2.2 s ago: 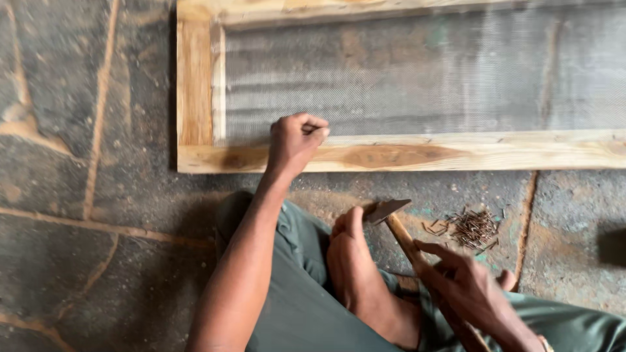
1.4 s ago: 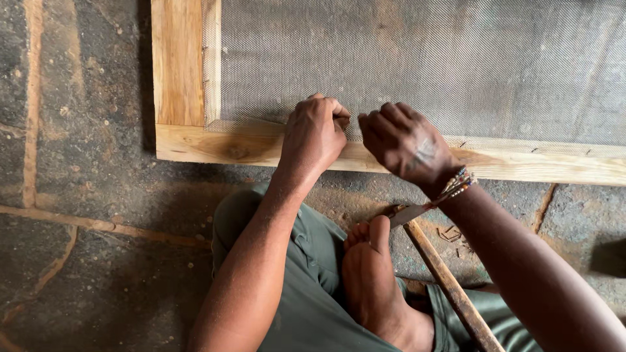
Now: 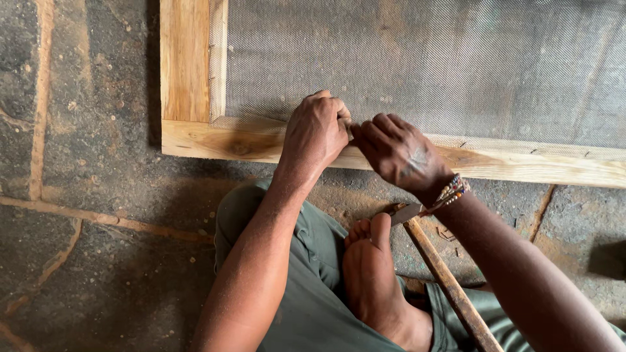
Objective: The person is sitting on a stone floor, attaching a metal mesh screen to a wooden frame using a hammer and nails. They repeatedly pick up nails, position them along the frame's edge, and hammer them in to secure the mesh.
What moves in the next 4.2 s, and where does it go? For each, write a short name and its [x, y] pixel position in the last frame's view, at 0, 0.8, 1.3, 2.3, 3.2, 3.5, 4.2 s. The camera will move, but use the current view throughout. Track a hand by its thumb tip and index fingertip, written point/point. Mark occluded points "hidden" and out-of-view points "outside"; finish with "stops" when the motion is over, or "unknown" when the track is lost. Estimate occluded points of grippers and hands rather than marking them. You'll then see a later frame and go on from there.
hammer with wooden handle: [440, 272] [440, 272] [440, 272] [425, 252] [417, 181] [420, 179] [415, 180]
small metal nail: [350, 127] [347, 132] [339, 131] [339, 121] [333, 123] [337, 119] hidden
left hand: [340, 122]/[343, 124] [339, 130]/[344, 120] [330, 128]/[333, 122] [339, 119]/[336, 117] [332, 124]/[329, 120] [330, 123]/[326, 118] [202, 61]/[141, 42]
right hand: [362, 140]/[355, 131] [359, 143]/[355, 139] [350, 142]/[346, 135] [414, 259]/[420, 251] [395, 174]/[391, 143] [398, 174]/[394, 141] [405, 182]/[399, 151]

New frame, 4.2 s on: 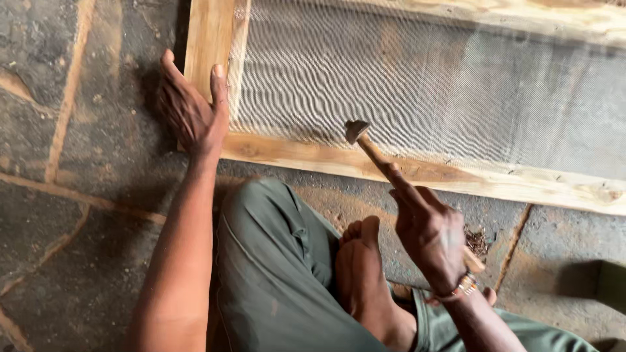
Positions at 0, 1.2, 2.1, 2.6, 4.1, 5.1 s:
hammer with wooden handle: [406, 190] [414, 166] [403, 189] [425, 199] [449, 223] [399, 279]
small metal nail: hidden hidden hidden hidden [335, 110] [370, 136]
left hand: [218, 70]/[164, 49] [221, 71]/[174, 52] [225, 69]/[177, 59] [299, 92]/[268, 61] [347, 114]/[348, 106] [367, 137]/[372, 134]
right hand: [397, 195]/[393, 165] [408, 185]/[404, 162] [397, 192]/[387, 164] [410, 217]/[427, 189] [434, 234]/[434, 210] [380, 152]/[379, 148]

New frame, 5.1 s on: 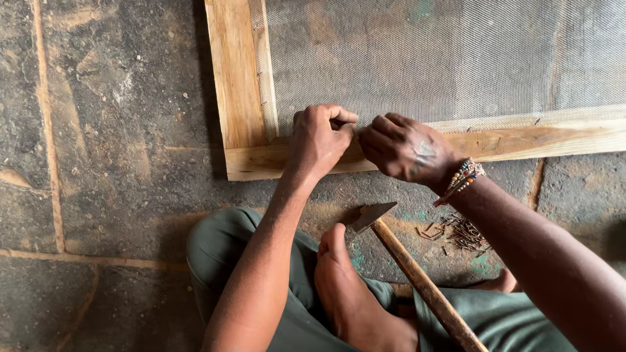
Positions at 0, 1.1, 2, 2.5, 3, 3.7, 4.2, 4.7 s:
hammer with wooden handle: [416, 277] [416, 277] [448, 194] [437, 183] [431, 190] [406, 181] [421, 179] [413, 173]
left hand: [349, 126]/[354, 120] [349, 131]/[345, 133] [354, 120]/[348, 126] [342, 125]/[346, 119] [347, 127]/[347, 128] [343, 130]/[345, 130] [281, 94]/[247, 76] [276, 80]/[222, 68]
right hand: [368, 138]/[365, 133] [362, 148]/[358, 140] [442, 218]/[447, 181] [428, 199]/[437, 166] [422, 206]/[434, 170] [401, 187]/[404, 156] [412, 181]/[417, 154] [407, 186]/[407, 159]

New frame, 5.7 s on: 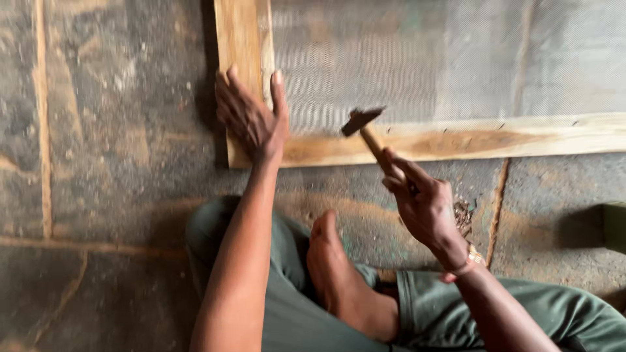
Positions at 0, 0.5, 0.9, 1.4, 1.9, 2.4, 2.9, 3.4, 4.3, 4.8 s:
hammer with wooden handle: [393, 174] [400, 181] [408, 179] [516, 221] [531, 227] [531, 232] [528, 232] [489, 236] [410, 264] [410, 264]
small metal nail: hidden hidden hidden hidden hidden hidden hidden [336, 141] [317, 121] [324, 123]
left hand: [277, 79]/[228, 67] [278, 78]/[229, 65] [279, 79]/[230, 68] [321, 98]/[308, 83] [368, 189]/[372, 187] [371, 194]/[375, 188] [361, 186]/[361, 191] [342, 146]/[347, 136] [315, 122]/[314, 122] [320, 118]/[320, 124]
right hand: [393, 176]/[399, 155] [392, 177]/[385, 157] [394, 174]/[389, 151] [502, 203]/[519, 177] [513, 199]/[518, 179] [502, 198]/[508, 176] [496, 198]/[502, 175] [453, 210]/[464, 180] [328, 133]/[330, 127] [340, 134]/[346, 140]

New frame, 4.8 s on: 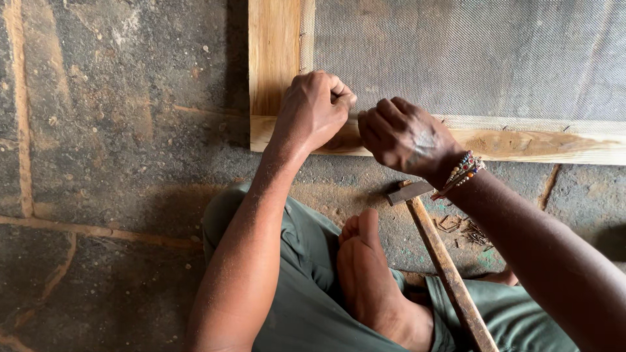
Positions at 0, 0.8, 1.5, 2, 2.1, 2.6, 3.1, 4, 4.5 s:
hammer with wooden handle: [444, 266] [444, 266] [444, 266] [444, 266] [444, 266] [483, 254] [415, 193] [428, 191] [420, 186]
small metal nail: [353, 104] [354, 110] [355, 112] [353, 121] [352, 121] [348, 138] [343, 138] stops
left hand: [349, 98]/[348, 105] [347, 103]/[347, 108] [345, 111]/[348, 112] [346, 120]/[341, 121] [345, 118]/[339, 119] [334, 125]/[332, 125] [333, 126]/[332, 126] [268, 81]/[236, 70] [252, 58]/[219, 63]
right hand: [369, 118]/[376, 125] [372, 118]/[379, 126] [368, 117]/[372, 119] [364, 150]/[361, 140] [384, 185]/[387, 167] [452, 241]/[463, 218] [396, 185]/[402, 152] [407, 183]/[417, 154] [398, 186]/[402, 158]

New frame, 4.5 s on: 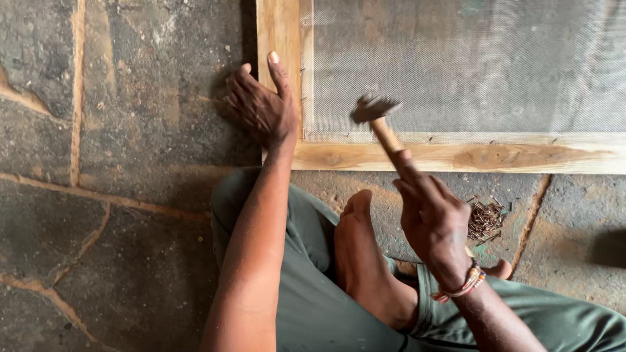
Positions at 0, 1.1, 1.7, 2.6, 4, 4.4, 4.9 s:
hammer with wooden handle: [413, 176] [408, 177] [425, 163] [418, 178] [392, 234] [395, 248] [375, 258]
left hand: [272, 60]/[244, 64] [280, 62]/[250, 63] [281, 60]/[251, 62] [283, 61]/[254, 63] [429, 30]/outside [428, 49]/[419, 4] [410, 168]/[413, 172]
right hand: [401, 182]/[405, 155] [410, 179]/[408, 153] [419, 173]/[417, 145] [413, 178]/[403, 155] [379, 239]/[384, 210] [376, 249]/[379, 213] [356, 253]/[369, 213]

